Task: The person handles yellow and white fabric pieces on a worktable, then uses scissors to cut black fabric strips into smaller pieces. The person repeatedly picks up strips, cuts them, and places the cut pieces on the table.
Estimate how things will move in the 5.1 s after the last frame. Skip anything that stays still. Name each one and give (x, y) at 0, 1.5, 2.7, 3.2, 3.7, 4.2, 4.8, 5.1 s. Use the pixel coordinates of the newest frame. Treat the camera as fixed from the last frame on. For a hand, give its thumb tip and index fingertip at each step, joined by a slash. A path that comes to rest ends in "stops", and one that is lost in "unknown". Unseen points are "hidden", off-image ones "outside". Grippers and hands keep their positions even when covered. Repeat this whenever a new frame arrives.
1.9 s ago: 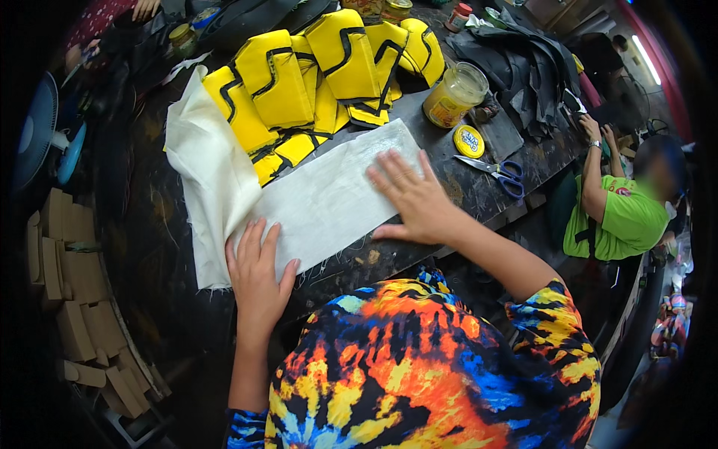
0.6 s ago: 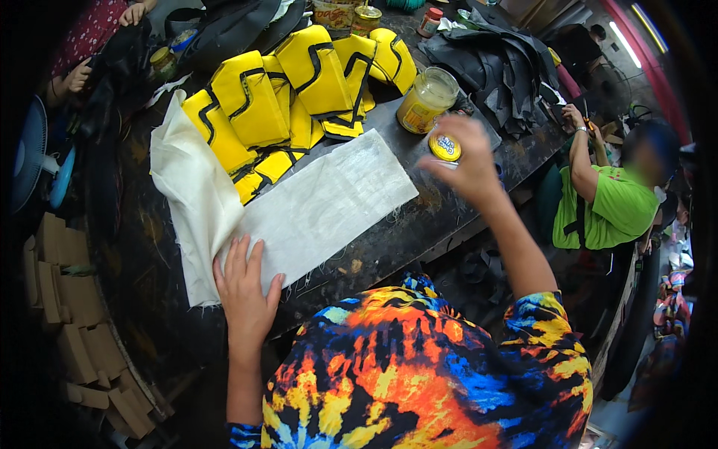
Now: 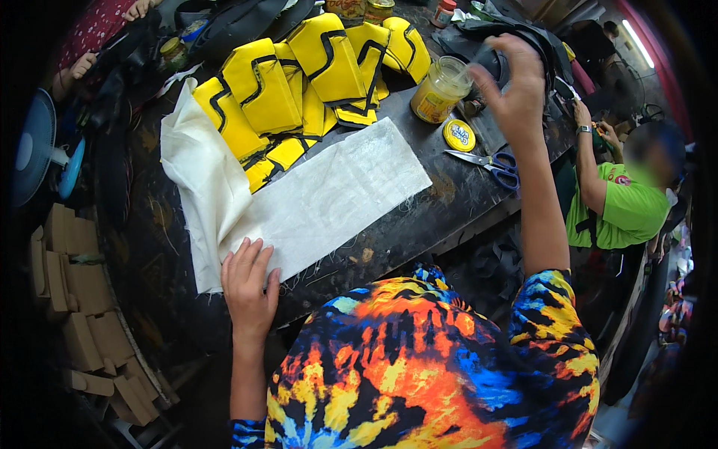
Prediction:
long white fabric strip: (269, 216) (269, 216) (276, 218) (290, 196) (284, 205) stops
left hand: (273, 272)/(269, 250) (277, 270)/(273, 247) (266, 256)/(264, 230) (309, 241)/(305, 210) (300, 245)/(297, 221) (312, 244)/(310, 220) (304, 243)/(292, 211) (302, 250)/(290, 212)
right hand: (457, 85)/(478, 72) (308, 229)/(290, 176) (397, 132)/(394, 108) (452, 125)/(449, 100) (443, 104)/(464, 74) (496, 30)/(513, 35) (335, 237)/(332, 170) (326, 223)/(305, 165)

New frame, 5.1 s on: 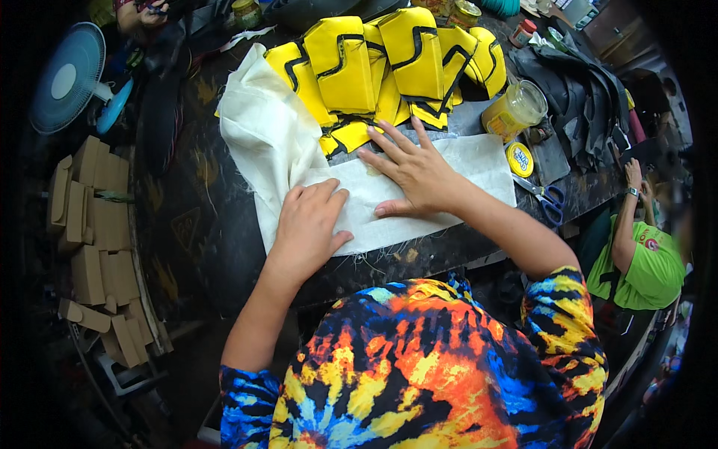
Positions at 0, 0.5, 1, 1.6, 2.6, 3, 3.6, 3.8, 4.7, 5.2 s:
long white fabric strip: (337, 180) (337, 180) (337, 180) (337, 180) (364, 189) (340, 202) (339, 195) stops
left hand: (347, 234)/(345, 193) (347, 233)/(342, 189) (339, 225)/(334, 181) (328, 221)/(329, 181) (308, 219)/(308, 188) (287, 222)/(284, 200) (295, 219)/(289, 189) (293, 218)/(290, 189) (285, 222)/(290, 189) (281, 222)/(285, 188)
right hand: (376, 212)/(367, 150) (404, 279)/(376, 245) (368, 228)/(341, 176) (395, 270)/(373, 235) (510, 125)/(535, 99) (533, 95)/(551, 89) (396, 218)/(409, 160) (394, 219)/(412, 151) (369, 280)/(342, 245) (391, 274)/(385, 234)

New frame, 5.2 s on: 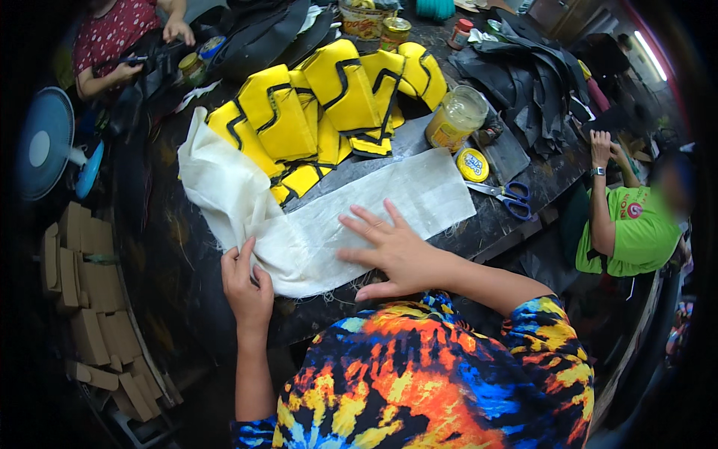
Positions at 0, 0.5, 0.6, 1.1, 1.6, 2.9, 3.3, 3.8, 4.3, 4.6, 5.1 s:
glue jar with yellow label: (455, 119) (455, 119) (455, 119) (455, 119) (455, 119) (321, 248) (374, 280) (359, 263) (327, 243) (328, 226) (353, 232)
yellow jar lid: (472, 165) (472, 166) (471, 166) (470, 165) (478, 106) (357, 208) (392, 216) (363, 213) (348, 215) (345, 193) (362, 203)
left hand: (253, 272)/(250, 240) (223, 272)/(198, 250) (216, 269)/(189, 251) (217, 268)/(191, 252) (216, 268)/(190, 251) (388, 244)/(337, 169) (387, 316)/(385, 233) (391, 285)/(363, 212) (357, 264)/(318, 204) (353, 254)/(317, 199) (389, 254)/(337, 177)
right hand: (360, 306)/(349, 268) (483, 177)/(482, 144) (476, 180)/(475, 144) (465, 179)/(474, 142) (475, 126)/(481, 77) (365, 261)/(322, 146) (432, 288)/(321, 172) (351, 245)/(303, 172) (386, 239)/(367, 187) (356, 262)/(332, 192) (377, 253)/(344, 124)

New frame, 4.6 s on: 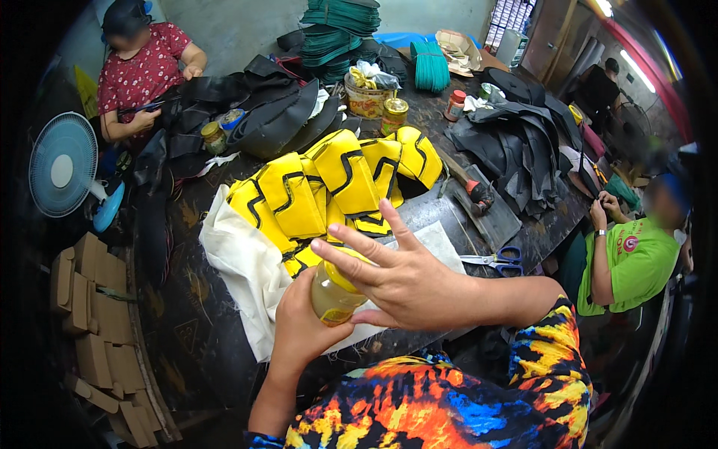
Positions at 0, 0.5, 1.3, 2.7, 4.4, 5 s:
glue jar with yellow label: (335, 294) (358, 298) (427, 115) (421, 114) stops
yellow jar lid: (350, 267) (363, 277) (428, 100) stops
left hand: (356, 318)/(326, 272) (386, 319)/(343, 255) (216, 331)/(188, 318) (221, 305)/(190, 293) (288, 304)/(238, 270) (290, 307)/(239, 272)
right hand: (358, 325)/(338, 269) (374, 318)/(348, 217) (416, 120)/(445, 85) (445, 239)/(455, 198) (345, 319)/(320, 318) (340, 358)/(328, 342)

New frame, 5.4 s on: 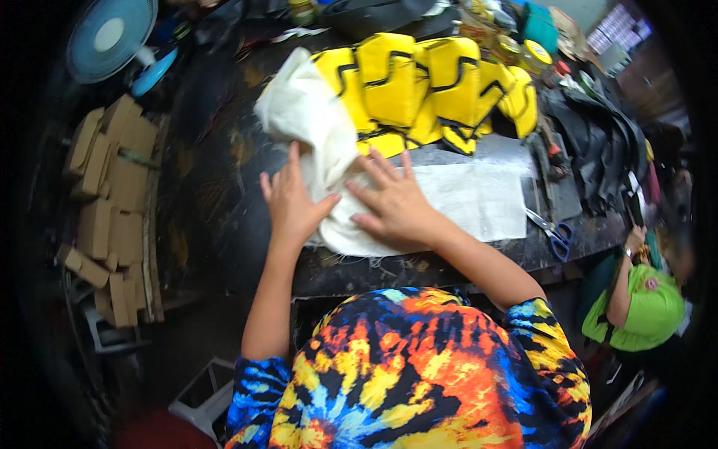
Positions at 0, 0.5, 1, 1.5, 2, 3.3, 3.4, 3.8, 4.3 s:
long white fabric strip: (350, 202) (386, 222) (422, 206) (402, 5) (461, 8) (492, 23) (501, 26) (495, 42) outside
left hand: (334, 197)/(291, 143) (323, 192)/(310, 153) (264, 185)/(206, 136) (378, 186)/(335, 148) (386, 127)/(374, 113) (358, 39)/outside (364, 31)/outside (365, 53)/(336, 12) outside
right hand: (358, 217)/(352, 187) (357, 214)/(324, 156) (321, 128)/(263, 59) outside outside (601, 42)/(622, 36) (602, 43)/(623, 39) (589, 52)/(612, 45) unknown

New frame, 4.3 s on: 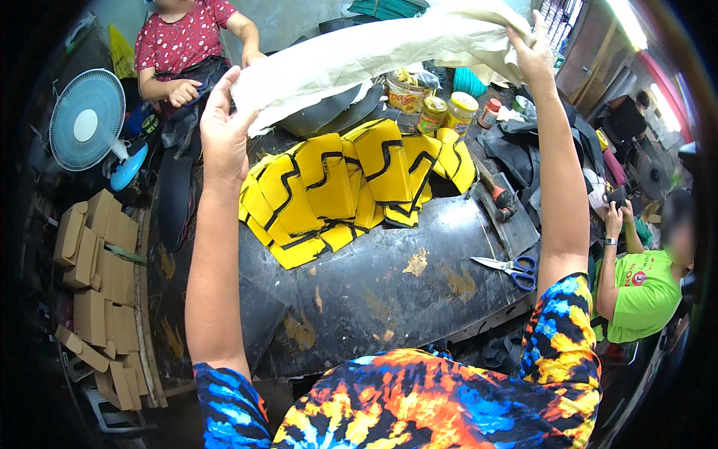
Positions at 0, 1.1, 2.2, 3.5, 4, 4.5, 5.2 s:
long white fabric strip: (381, 47) (395, 76) (407, 134) (386, 157) (387, 164) (380, 126) (385, 155)
left hand: (260, 108)/(241, 73) (296, 99)/(277, 61) (277, 189)/(253, 164) (276, 198)/(252, 177) (280, 203)/(266, 175) (237, 137)/(234, 98) (227, 170)/(232, 162)
right hand: (505, 30)/(533, 14) (494, 82)/(520, 61) (541, 230)/(556, 194) (483, 149)/(500, 105) (484, 161)/(512, 125) (510, 95)/(528, 72) (391, 247)/(386, 207)

